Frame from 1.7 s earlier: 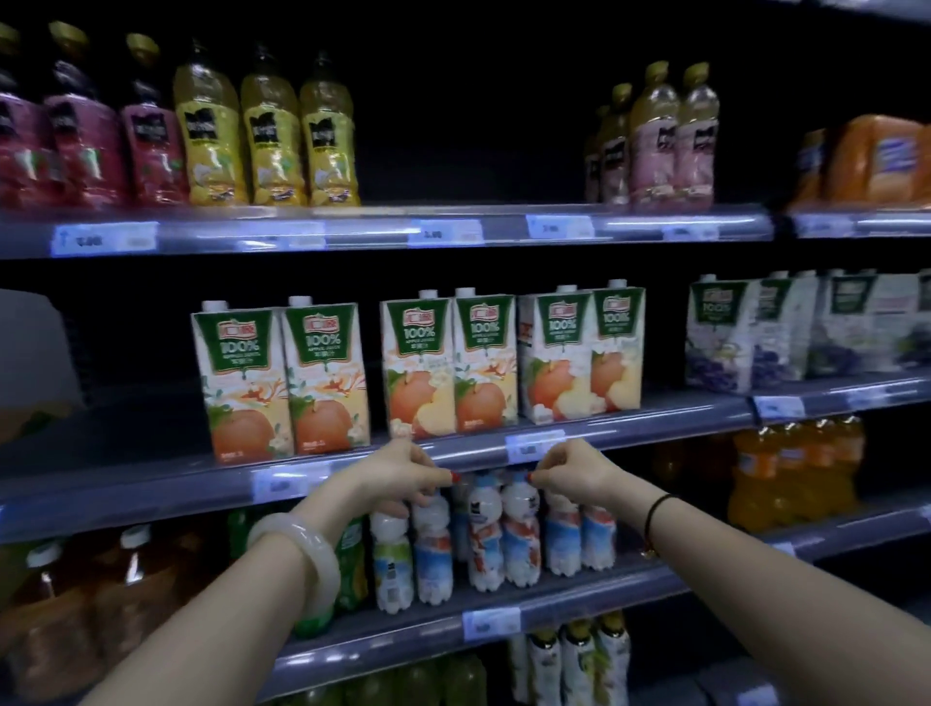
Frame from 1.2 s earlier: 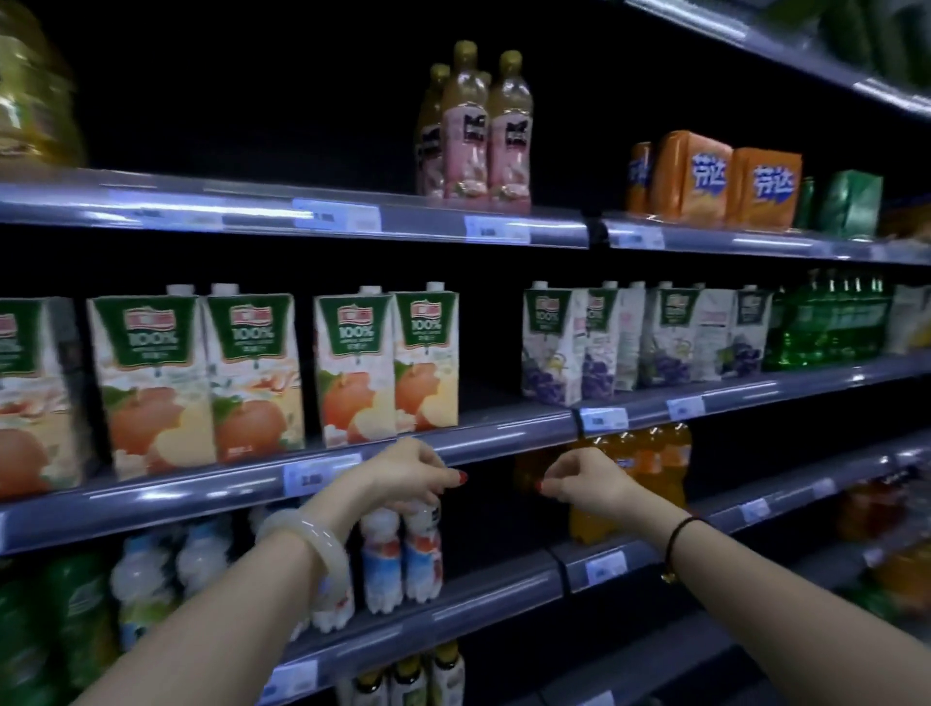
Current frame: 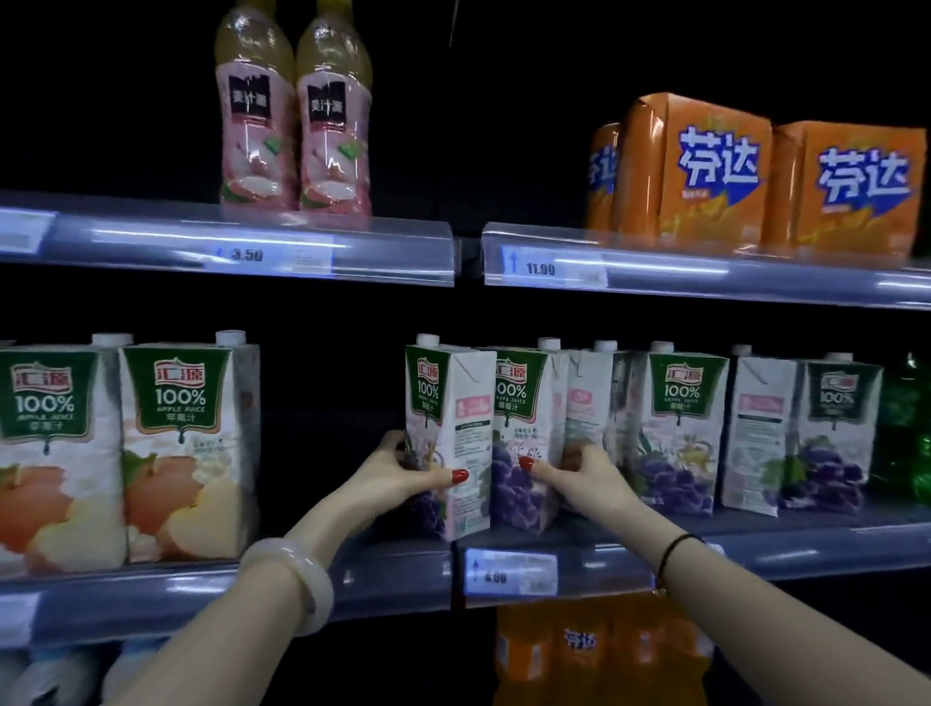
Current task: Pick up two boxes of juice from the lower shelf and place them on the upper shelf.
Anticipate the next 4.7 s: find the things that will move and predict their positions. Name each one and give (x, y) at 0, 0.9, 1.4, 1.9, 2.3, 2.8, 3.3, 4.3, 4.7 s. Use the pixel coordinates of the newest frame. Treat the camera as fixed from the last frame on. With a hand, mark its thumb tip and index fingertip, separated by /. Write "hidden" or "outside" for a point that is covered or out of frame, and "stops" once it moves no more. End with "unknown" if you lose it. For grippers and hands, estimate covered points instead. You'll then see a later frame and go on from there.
grape juice carton with deer picture: (448, 441) (439, 441) (434, 444) (388, 446) (388, 446) (395, 445) (392, 443) (371, 447) (371, 447)
grape juice carton: (524, 438) (526, 438) (525, 439) (501, 445) (488, 444) stops
grape juice carton with deer picture: (594, 415) (594, 415) (594, 415) (594, 415) (594, 415) (594, 415) (594, 415) (606, 430) (589, 431)
left hand: (459, 477)/(425, 442) (485, 475)/(398, 460) (463, 465)/(430, 450) (414, 461)/(362, 446) (421, 463)/(362, 446) (424, 464)/(370, 453) (422, 469)/(372, 457) (626, 465)/(538, 437) (613, 454)/(565, 439)
right hand: (528, 467)/(543, 454) (529, 470)/(538, 446) (530, 469)/(538, 449) (520, 473)/(518, 454) (492, 466)/(497, 447) (500, 466)/(501, 457) (554, 476)/(559, 469) (704, 461)/(710, 436) (675, 450)/(682, 442)

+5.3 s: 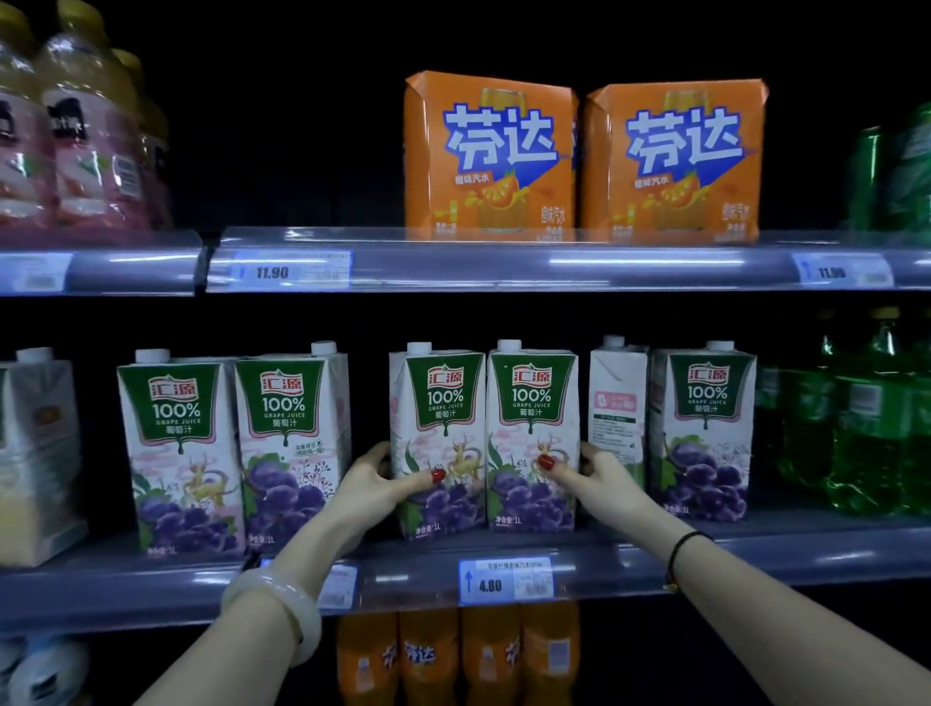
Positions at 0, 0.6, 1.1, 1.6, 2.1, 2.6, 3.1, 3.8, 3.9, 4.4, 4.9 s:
grape juice carton: (618, 418) (618, 418) (618, 418) (618, 418) (618, 418) (618, 418) (625, 434) (615, 435) (621, 436) (651, 440) (664, 442)
grape juice carton: (703, 434) (703, 434) (703, 434) (703, 434) (703, 434) (703, 434) (704, 435) (697, 435) (706, 436) (753, 438) (752, 440)
left hand: (434, 478)/(417, 454) (432, 481)/(431, 456) (431, 480)/(425, 461) (439, 489)/(421, 485) (656, 575)/(626, 573) (694, 500)/(665, 502) (662, 446)/(605, 443) (632, 455)/(586, 447) (634, 456)/(590, 443) (652, 450)/(594, 428) (671, 446)/(607, 442)
right hand: (539, 460)/(546, 448) (542, 466)/(549, 455) (544, 468)/(554, 463) (583, 476)/(582, 478) (759, 549)/(745, 551) (818, 500)/(806, 507) (735, 459)/(739, 442) (714, 442)/(705, 430) (725, 442)/(714, 430) (767, 443)/(752, 432) (773, 442)/(753, 430)

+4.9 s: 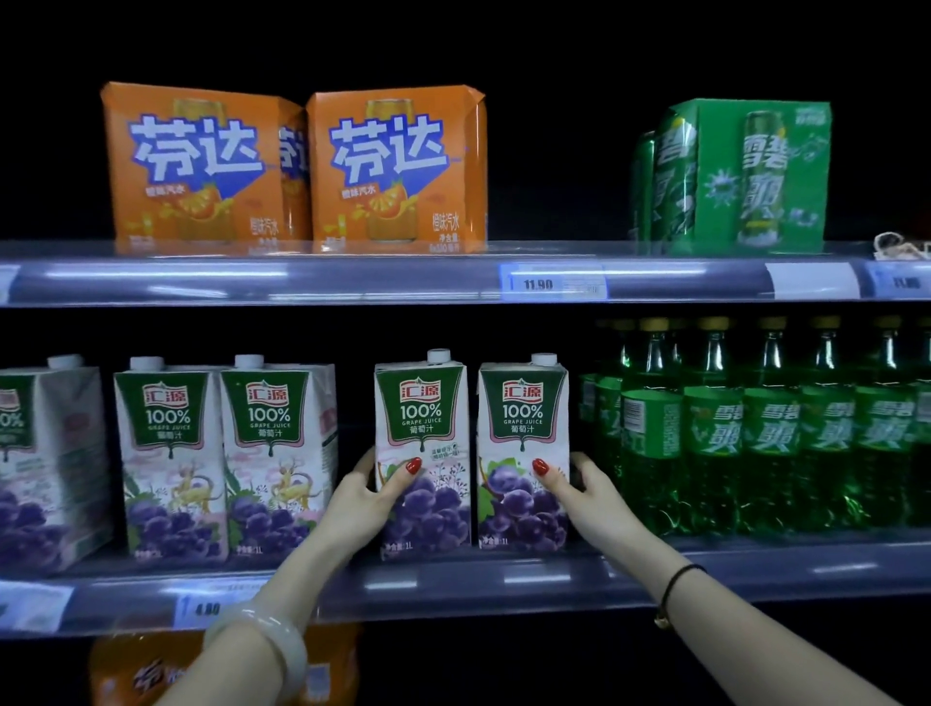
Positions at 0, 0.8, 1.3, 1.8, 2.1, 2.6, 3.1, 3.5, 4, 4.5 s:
left hand: (420, 463)/(396, 457) (422, 467)/(410, 462) (423, 475)/(392, 479) (689, 634)/(670, 643) outside outside outside outside outside outside
right hand: (535, 459)/(547, 445) (533, 463)/(540, 456) (565, 500)/(568, 509) (853, 640)/(852, 636) outside outside outside outside outside outside

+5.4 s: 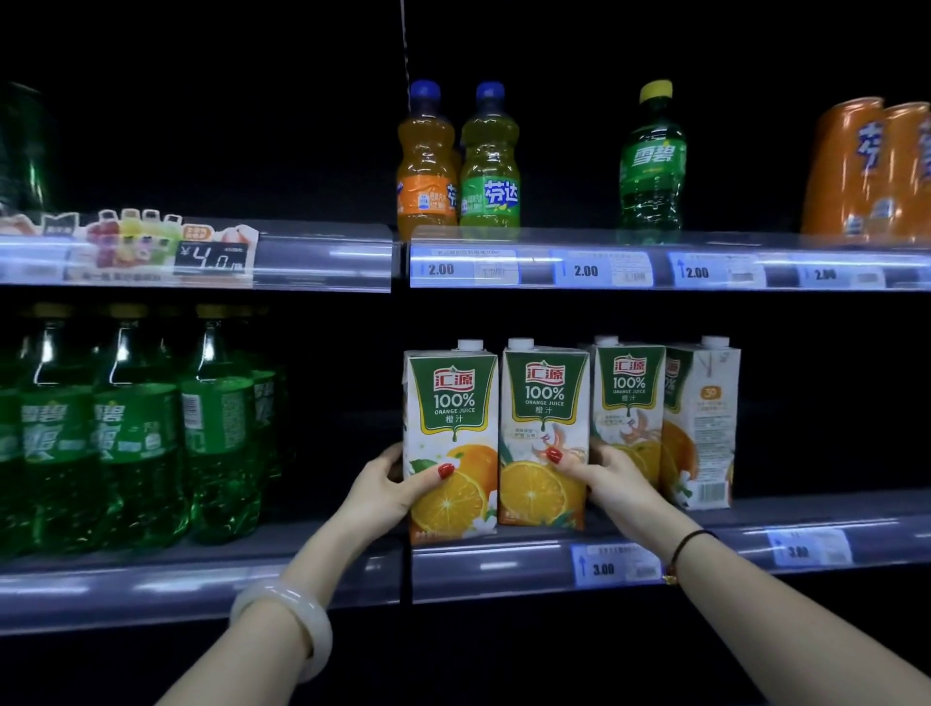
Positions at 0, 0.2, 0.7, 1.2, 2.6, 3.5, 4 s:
orange juice carton with crane picture: (627, 416) (627, 416) (627, 416) (627, 416) (627, 422) (607, 422) (601, 424)
left hand: (447, 469)/(431, 448) (447, 470)/(431, 446) (448, 469)/(434, 445) (447, 465)/(433, 450) (665, 475)/(601, 444) (629, 441)/(576, 430) (628, 433)/(570, 426)
right hand: (546, 458)/(556, 444) (554, 463)/(556, 449) (550, 459)/(557, 449) (569, 467)/(568, 460) (722, 466)/(728, 436) (697, 455)/(689, 429) (709, 454)/(692, 435)

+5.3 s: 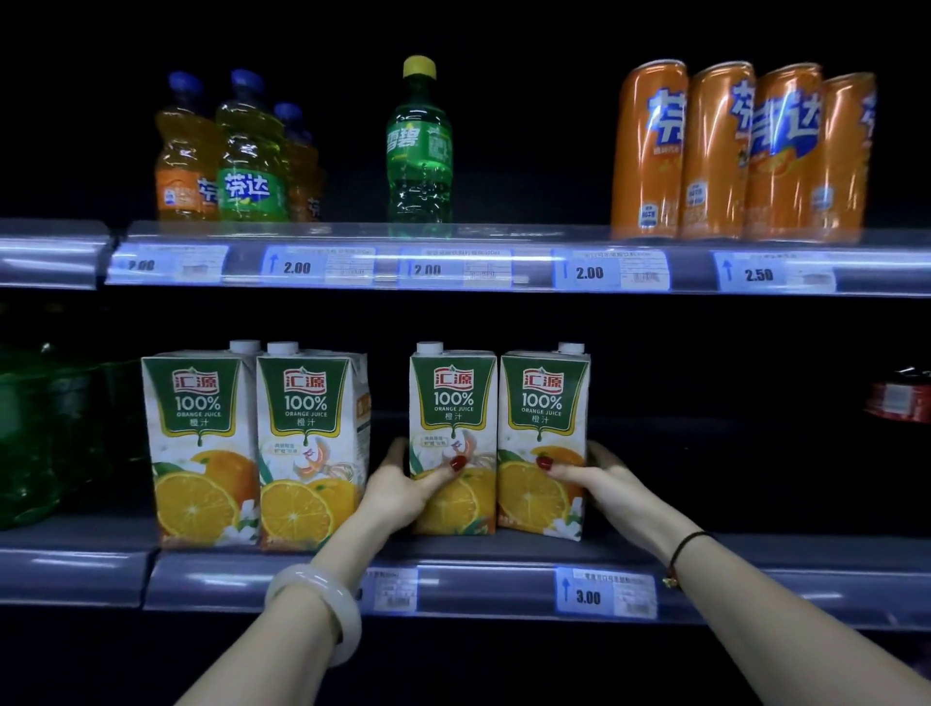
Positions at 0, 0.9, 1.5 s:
left hand: (458, 460)/(414, 438) (461, 471)/(417, 447) (462, 476)/(426, 458)
right hand: (543, 472)/(552, 442) (554, 476)/(562, 467) (550, 470)/(561, 471)

